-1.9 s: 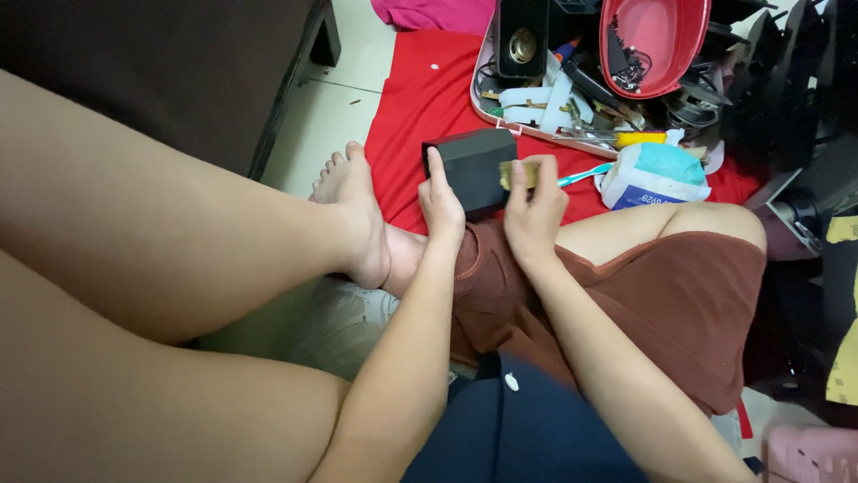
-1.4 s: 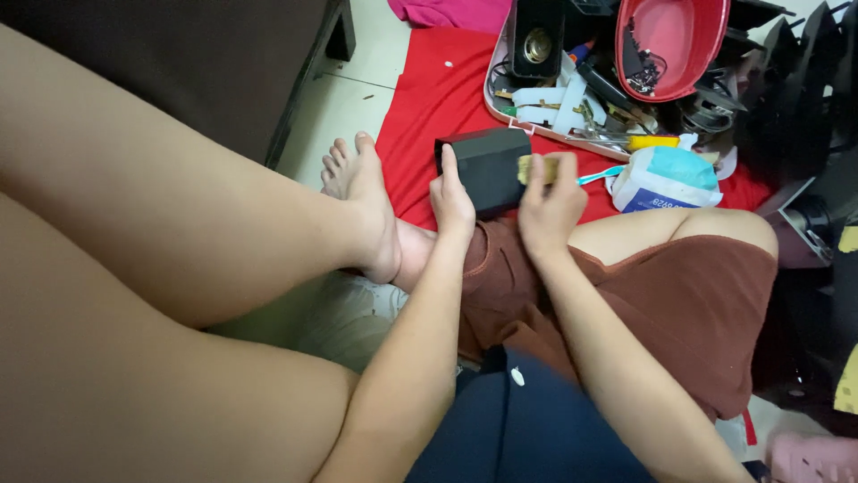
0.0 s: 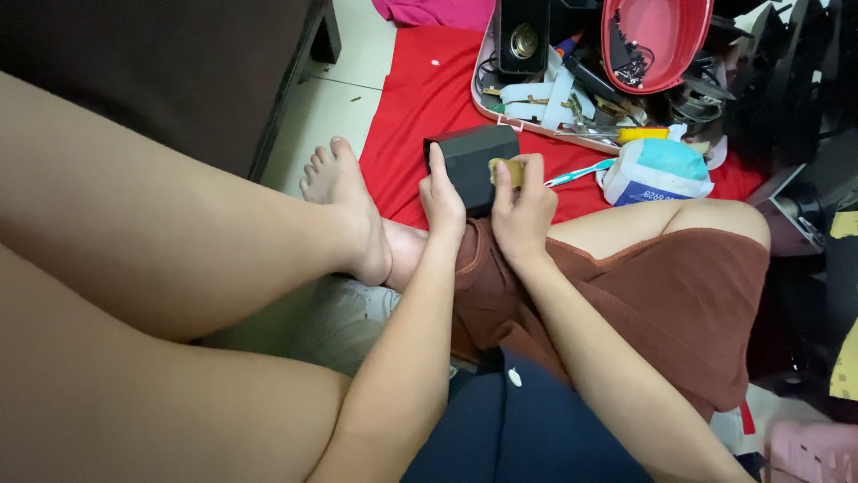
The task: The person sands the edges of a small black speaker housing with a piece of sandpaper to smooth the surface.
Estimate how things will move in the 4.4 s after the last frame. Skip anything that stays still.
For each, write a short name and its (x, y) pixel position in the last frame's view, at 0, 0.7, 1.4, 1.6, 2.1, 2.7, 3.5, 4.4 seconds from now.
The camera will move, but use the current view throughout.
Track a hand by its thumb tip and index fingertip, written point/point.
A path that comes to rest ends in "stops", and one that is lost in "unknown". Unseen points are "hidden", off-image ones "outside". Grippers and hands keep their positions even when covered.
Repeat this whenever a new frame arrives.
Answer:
small piece of yellow sandpaper: (507, 172) (517, 173) (486, 181) (472, 187) (499, 176) (492, 179) stops
right hand: (502, 163)/(511, 165) (512, 162)/(519, 166) (478, 175)/(489, 178) (464, 181)/(476, 182) (488, 172)/(499, 171) (485, 173)/(495, 176) stops

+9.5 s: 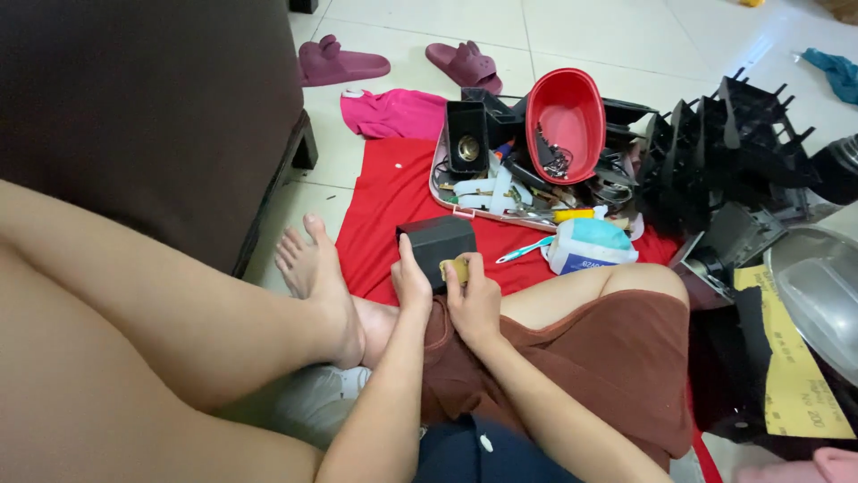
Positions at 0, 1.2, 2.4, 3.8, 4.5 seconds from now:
small piece of yellow sandpaper: (454, 271) (460, 260) (466, 253) (454, 252) (459, 257)
right hand: (448, 268)/(459, 262) (454, 258)/(464, 253) (454, 250)/(481, 246) (445, 247)/(480, 240) (444, 253)/(469, 255)

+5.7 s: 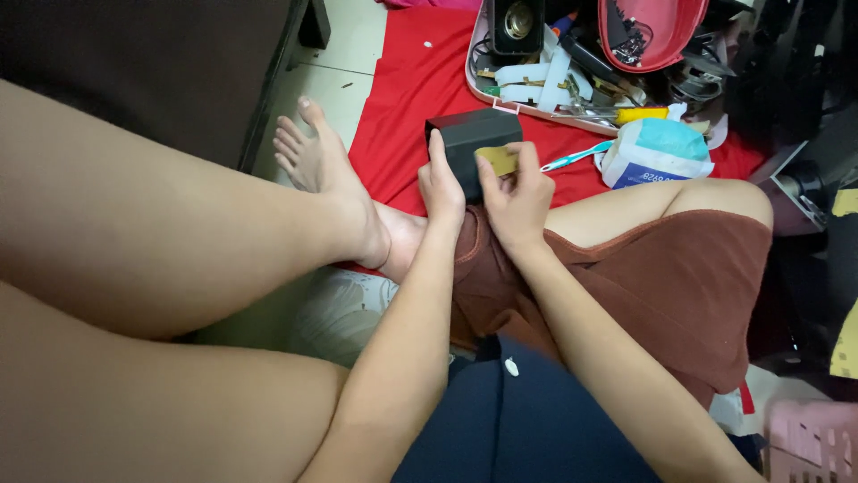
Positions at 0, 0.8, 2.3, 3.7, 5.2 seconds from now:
small piece of yellow sandpaper: (496, 160) (515, 156) (496, 164) (509, 162) (477, 181)
left hand: (437, 135)/(460, 146) (436, 138)/(458, 147) (438, 133)/(459, 146) (438, 131)/(461, 148) (426, 122)/(455, 150)
right hand: (483, 160)/(504, 152) (510, 154)/(520, 150) (491, 161)/(498, 163) (504, 157)/(509, 157) (458, 175)/(471, 173)

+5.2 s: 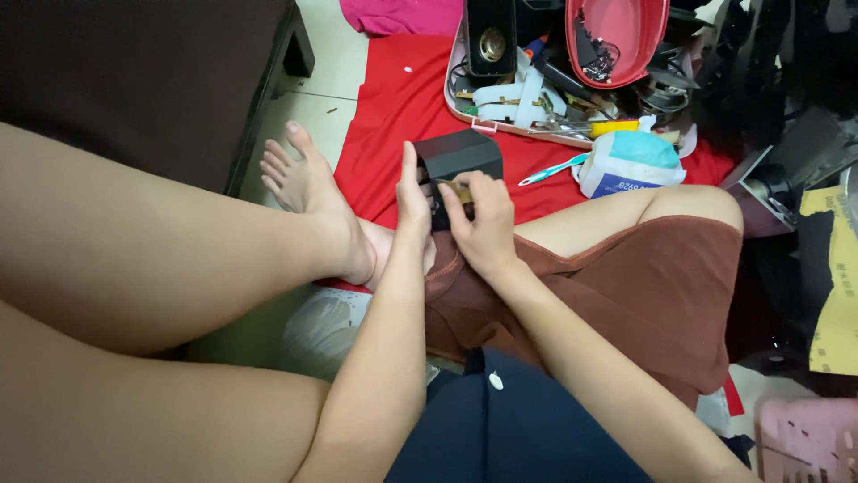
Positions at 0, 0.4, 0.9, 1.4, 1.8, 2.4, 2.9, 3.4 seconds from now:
small piece of yellow sandpaper: (457, 192) (483, 177) stops
left hand: (409, 137)/(439, 163) (418, 138)/(431, 155) (464, 143)/(447, 161) (452, 145)/(425, 156) (451, 147)/(422, 156) (451, 146)/(421, 154) (450, 147)/(422, 155) (443, 149)/(440, 162)
right hand: (439, 186)/(451, 185) (473, 175)/(487, 180) (472, 171)/(487, 167) (466, 174)/(480, 172) (464, 172)/(479, 171) (463, 170)/(481, 176) (467, 172)/(482, 180) (478, 176)/(485, 185)

